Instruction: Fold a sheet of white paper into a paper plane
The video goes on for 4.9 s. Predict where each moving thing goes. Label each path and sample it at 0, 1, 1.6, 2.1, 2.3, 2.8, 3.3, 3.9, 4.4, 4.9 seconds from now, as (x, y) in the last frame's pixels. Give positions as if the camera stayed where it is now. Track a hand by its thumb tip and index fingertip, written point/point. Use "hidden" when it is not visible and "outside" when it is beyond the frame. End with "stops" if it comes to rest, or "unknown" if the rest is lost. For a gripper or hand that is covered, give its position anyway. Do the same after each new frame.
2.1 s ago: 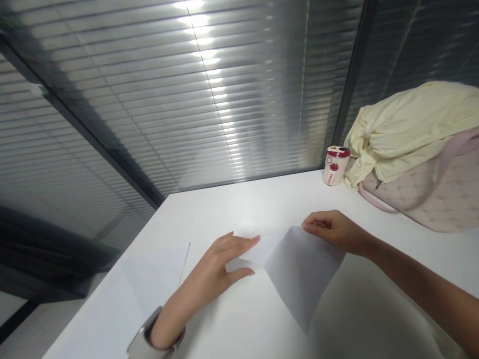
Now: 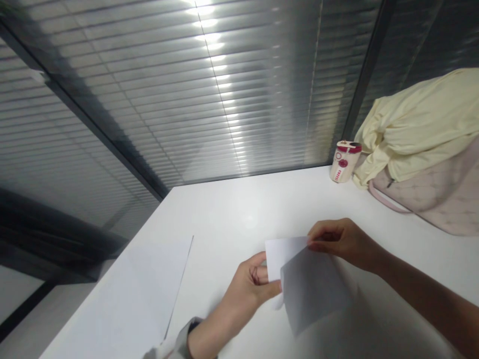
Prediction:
folded white paper: (305, 279) (305, 281) (307, 290) (303, 289) (303, 288) (308, 287) (309, 276) (310, 275) (304, 287) (297, 283)
left hand: (295, 289)/(290, 254) (287, 252)/(276, 276) (283, 255)/(284, 264) (271, 251)/(272, 265) (262, 254)/(263, 268) (287, 263)/(285, 264) (289, 264)/(290, 290) (289, 267)/(296, 277) (293, 278)/(291, 281) (288, 276)/(283, 283)
right hand: (308, 248)/(310, 249) (303, 249)/(292, 237) (294, 257)/(279, 253) (297, 252)/(290, 250) (304, 249)/(303, 250) (293, 251)/(292, 258) (301, 242)/(299, 248) (302, 237)/(302, 243) (289, 252)/(289, 258) (290, 271)/(294, 266)

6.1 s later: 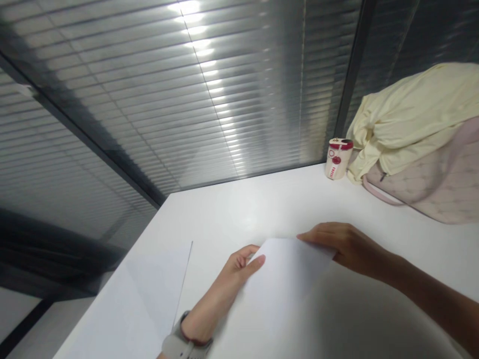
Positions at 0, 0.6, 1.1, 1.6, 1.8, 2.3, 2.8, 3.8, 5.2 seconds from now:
folded white paper: (288, 271) (293, 278) (302, 302) (298, 305) (297, 305) (273, 279) (272, 262) (282, 247) (290, 264)
left hand: (269, 259)/(269, 262) (273, 258)/(276, 273) (279, 268)/(280, 289) (273, 262)/(266, 275) (273, 264)/(270, 271) (259, 257)/(256, 246) (251, 253)/(246, 249) (264, 265)/(265, 260) (279, 274)/(280, 265)
right hand: (318, 246)/(297, 240) (315, 256)/(290, 254) (336, 330)/(284, 264) (301, 286)/(273, 261) (299, 287)/(270, 264) (289, 285)/(265, 264) (293, 266)/(276, 254) (303, 244)/(303, 244) (301, 247)/(297, 246)

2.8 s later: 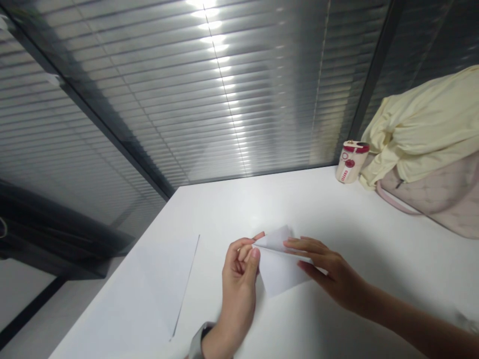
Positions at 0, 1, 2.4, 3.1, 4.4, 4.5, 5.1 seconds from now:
folded white paper: (281, 261) (291, 247) (298, 265) (309, 277) (309, 281) (310, 282) (310, 276)
left hand: (260, 251)/(254, 246) (272, 263)/(272, 259) (286, 274)/(287, 265) (294, 274)/(295, 300) (290, 267)/(296, 272) (290, 267)/(295, 273) (287, 264)/(297, 279)
right hand: (301, 267)/(285, 253) (313, 246)/(313, 246) (311, 249)/(305, 247) (308, 250)/(300, 249) (301, 245)/(295, 237) (302, 245)/(296, 238) (305, 239)/(301, 238)

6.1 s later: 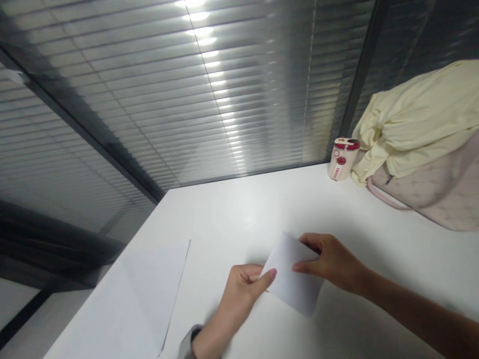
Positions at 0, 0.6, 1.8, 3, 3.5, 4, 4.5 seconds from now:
folded white paper: (293, 273) (284, 273) (297, 297) (307, 299) (302, 302) (305, 304) (302, 300)
left hand: (278, 271)/(282, 290) (276, 268)/(275, 288) (289, 266)/(291, 266) (299, 318)/(298, 267) (285, 299)/(292, 267) (302, 295)/(303, 261) (298, 309)/(294, 261)
right hand: (292, 267)/(297, 261) (299, 248)/(297, 246) (311, 331)/(286, 279) outside/(311, 334) (321, 315)/(304, 275) stops

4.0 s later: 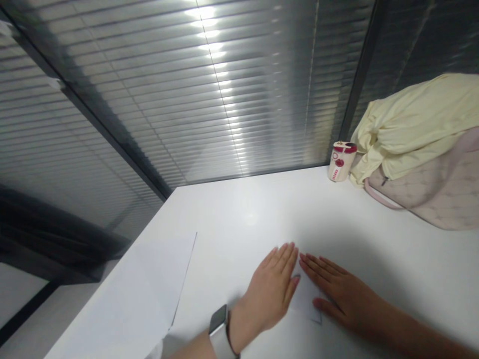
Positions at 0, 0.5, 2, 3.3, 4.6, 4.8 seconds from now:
folded white paper: (301, 290) (298, 287) (287, 270) (287, 271) (291, 277) (292, 277)
left hand: (298, 281)/(300, 252) (294, 294)/(292, 252) (274, 335)/(286, 298) (269, 324)/(279, 307) (283, 296)/(283, 256) (282, 297)/(273, 248)
right hand: (315, 300)/(300, 265) (315, 301)/(300, 265) (318, 302)/(295, 280) (318, 302)/(299, 288) (293, 283)/(288, 243) (286, 279)/(278, 242)

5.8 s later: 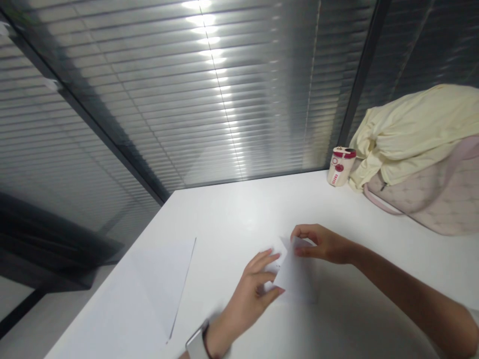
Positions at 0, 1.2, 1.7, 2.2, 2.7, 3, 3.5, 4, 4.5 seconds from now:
folded white paper: (293, 271) (294, 288) (293, 281) (293, 273) (292, 270) (289, 262) (294, 268) (295, 263) (293, 261)
left hand: (283, 291)/(283, 288) (286, 291)/(290, 289) (281, 291)/(285, 290) (287, 301)/(289, 285) (287, 294)/(289, 291) (290, 290)/(288, 289) (291, 291)/(300, 280) (288, 271)/(284, 275) (289, 269)/(284, 270)
right hand: (295, 254)/(295, 248) (303, 307)/(275, 281) (298, 284)/(306, 292) (298, 273)/(302, 283) (308, 281)/(305, 278) (303, 269)/(298, 268) (313, 281)/(292, 241) (318, 285)/(293, 242) (300, 268)/(289, 237)

